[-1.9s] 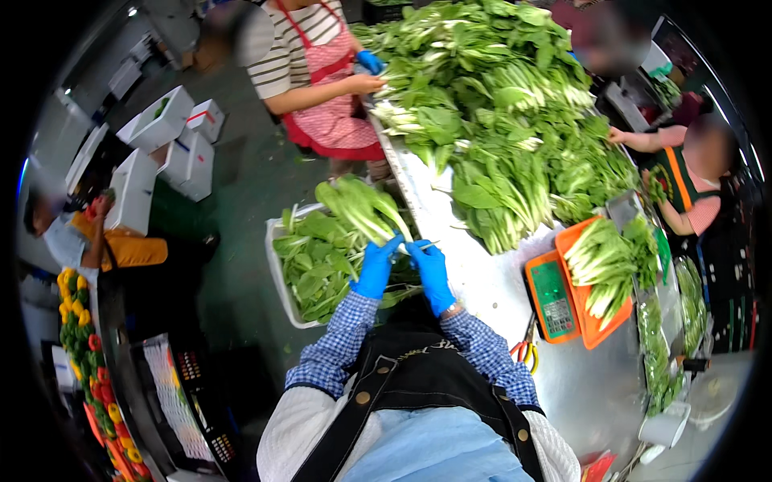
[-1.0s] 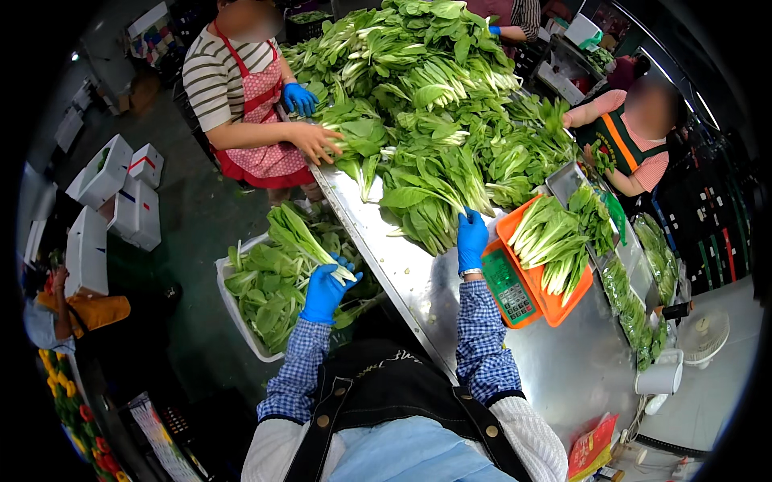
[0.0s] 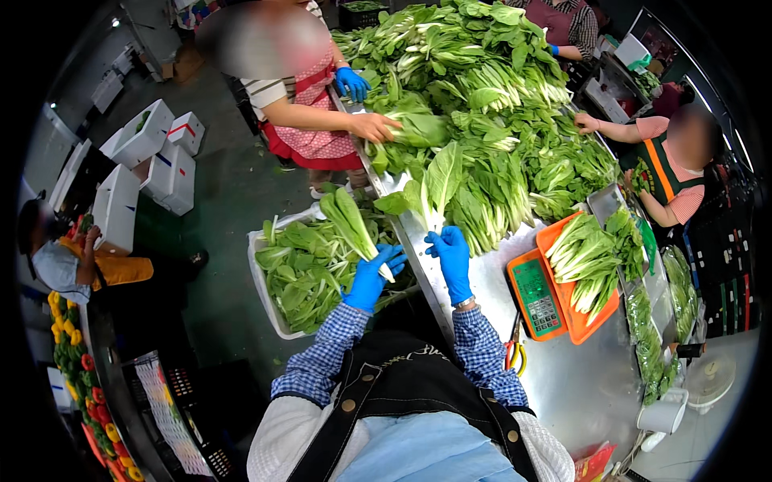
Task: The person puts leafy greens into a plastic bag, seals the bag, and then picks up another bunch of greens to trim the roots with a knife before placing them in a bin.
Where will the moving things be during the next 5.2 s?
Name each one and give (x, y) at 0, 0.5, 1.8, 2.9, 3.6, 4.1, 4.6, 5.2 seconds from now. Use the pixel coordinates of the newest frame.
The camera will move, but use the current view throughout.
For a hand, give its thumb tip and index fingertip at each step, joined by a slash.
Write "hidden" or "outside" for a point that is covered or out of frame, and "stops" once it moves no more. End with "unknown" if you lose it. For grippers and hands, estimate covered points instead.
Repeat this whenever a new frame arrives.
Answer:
broad-leaved bok choy plant: (431, 195) (384, 209) hidden hidden hidden hidden hidden hidden
bok choy plant: hidden hidden hidden (501, 190) (395, 208) hidden hidden hidden
left hand: (387, 249)/(389, 248) (377, 249)/(379, 239) (372, 249)/(379, 242) (355, 240)/(355, 251) (390, 250)/(391, 249) (374, 247)/(380, 255) (364, 253)/(370, 244) (368, 249)/(372, 241)
right hand: (432, 235)/(435, 236) (385, 258)/(389, 258) (404, 243)/(401, 243) (502, 215)/(500, 225) (408, 249)/(415, 249) (385, 255)/(389, 256) (386, 246)/(388, 244) (378, 252)/(380, 249)

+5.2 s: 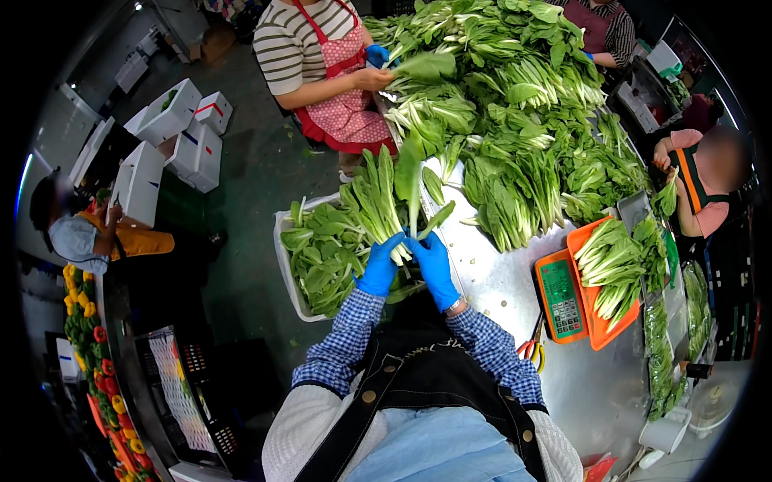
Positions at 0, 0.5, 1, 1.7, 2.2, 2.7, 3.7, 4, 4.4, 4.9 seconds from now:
bunch of bok choy: (378, 207) (318, 206) (292, 229) (339, 221) (340, 214) (358, 211) (338, 214) (372, 207) (381, 209) (385, 210)
slender bok choy plant: (450, 157) (450, 157) (450, 157) (460, 158) (417, 185) (374, 196) hidden hidden hidden hidden
bok choy plant: hidden hidden hidden hidden hidden hidden (501, 216) (496, 214) (480, 206) (420, 196)
left hand: (398, 237)/(402, 229) (344, 227)/(350, 215) (314, 237)/(317, 232) (359, 241)/(363, 241) (373, 233)/(376, 227) (381, 233)/(385, 233) (351, 233)/(357, 221) (385, 233)/(390, 228) (392, 236)/(402, 230) (411, 237)/(412, 227)
right hand: (408, 240)/(410, 238) (412, 233)/(425, 233) (418, 193)/(425, 191) (474, 183)/(473, 172) (440, 215)/(430, 212) (394, 237)/(394, 235) (508, 243)/(520, 237) (502, 239)/(505, 239) (492, 230)/(486, 231) (438, 229)/(444, 216)

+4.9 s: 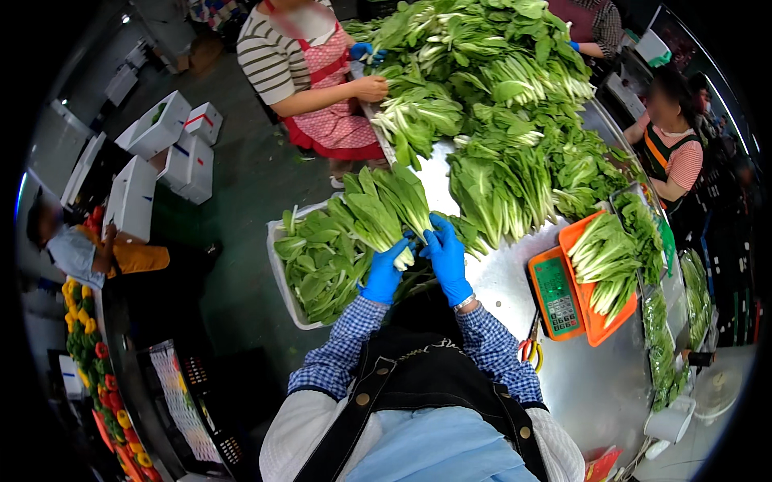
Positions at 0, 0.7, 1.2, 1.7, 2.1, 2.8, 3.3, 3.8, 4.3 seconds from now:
bunch of bok choy: (374, 217) (369, 213) (354, 214) (358, 212) (363, 213) (369, 210) (365, 213) (360, 217) (336, 214)
left hand: (401, 242)/(402, 232) (394, 242)/(393, 235) (374, 239)/(380, 235) (376, 238)/(378, 232) (381, 242)/(382, 237) (384, 242)/(385, 240) (371, 241)/(377, 244) (372, 244)/(378, 241) (341, 238)/(347, 238)
right hand: (427, 233)/(433, 220) (412, 244)/(413, 228) (408, 238)/(403, 227) (393, 236)/(398, 244) (393, 249)/(398, 234) (398, 247)/(404, 241) (403, 241)/(406, 231) (397, 236)/(396, 239) (383, 228)/(383, 232)

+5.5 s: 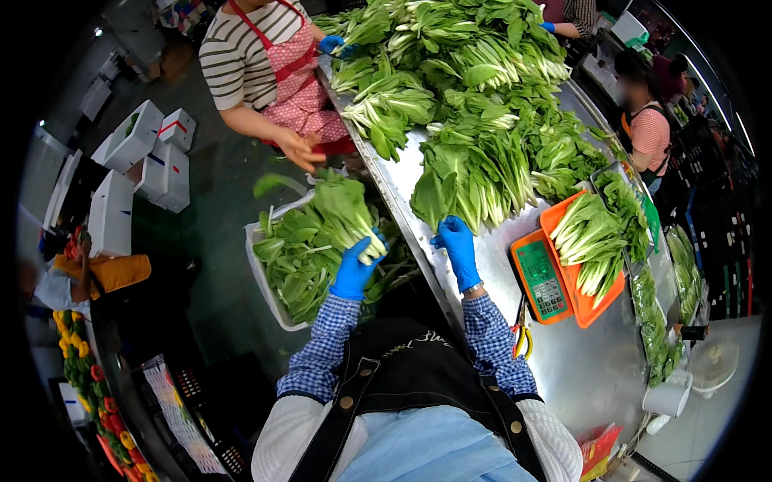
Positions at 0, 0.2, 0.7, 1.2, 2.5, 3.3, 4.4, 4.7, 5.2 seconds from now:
bunch of bok choy: (350, 214) (359, 214) (320, 217) (342, 216) (304, 220) (342, 208) (329, 212) (334, 213) (340, 208)
small bok choy plant: (434, 202) (403, 202) (380, 219) hidden hidden hidden hidden hidden hidden
bok choy plant: hidden hidden hidden hidden (460, 192) (372, 196) hidden hidden hidden
left hand: (366, 242)/(373, 232) (380, 237)/(379, 232) (333, 234)/(339, 231) (361, 245)/(365, 243) (322, 239)/(327, 237) (374, 239)/(370, 229) (341, 235)/(345, 226) (344, 239)/(347, 230) (360, 241)/(361, 237)
right hand: (441, 223)/(439, 224) (403, 227)/(407, 223) (394, 237)/(398, 228) (439, 231)/(437, 234) (463, 223)/(464, 230) (392, 235)/(401, 228) (375, 246)/(373, 240) (371, 239)/(380, 237) (370, 249)/(372, 232)

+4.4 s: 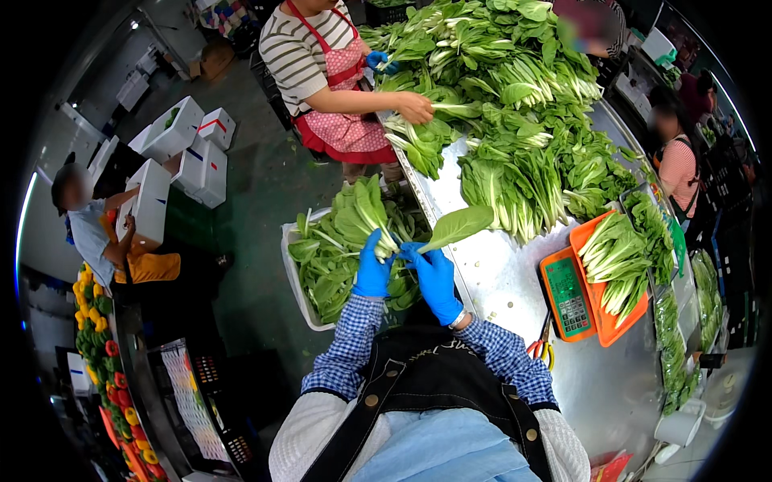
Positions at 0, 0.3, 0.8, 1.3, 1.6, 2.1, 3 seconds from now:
bunch of bok choy: (368, 217) (373, 218) (380, 213) (369, 205) (355, 211) (487, 245) (619, 253)
left hand: (378, 240)/(383, 231) (381, 243)/(384, 236) (397, 246)/(397, 243) (395, 252)/(389, 237) (374, 239)/(375, 239) (468, 274)/(474, 257) (606, 266)/(607, 247)
right hand: (411, 251)/(409, 246) (408, 245)/(416, 244) (406, 253)/(409, 238) (422, 238)/(418, 244) (407, 249)/(428, 230) (468, 277)/(485, 260) (606, 291)/(631, 293)

